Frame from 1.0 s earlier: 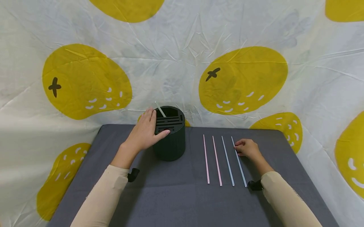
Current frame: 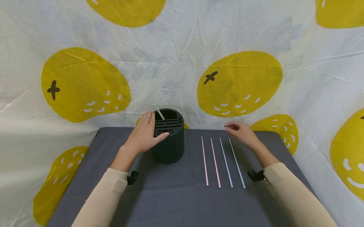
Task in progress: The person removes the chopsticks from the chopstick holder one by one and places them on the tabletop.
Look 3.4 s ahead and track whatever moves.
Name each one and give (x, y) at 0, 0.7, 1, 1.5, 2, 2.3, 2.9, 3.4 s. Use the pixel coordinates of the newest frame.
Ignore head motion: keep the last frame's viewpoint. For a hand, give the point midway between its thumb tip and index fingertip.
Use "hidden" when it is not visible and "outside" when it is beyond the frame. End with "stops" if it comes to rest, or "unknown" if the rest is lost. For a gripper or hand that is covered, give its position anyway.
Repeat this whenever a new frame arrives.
pale green chopstick: (160, 113) (160, 113) (160, 113) (160, 113) (160, 114) (161, 114) (161, 111) (167, 106)
right hand: (229, 129) (197, 112) (179, 110) (166, 110) (163, 112) (163, 113) (164, 113) (168, 100)

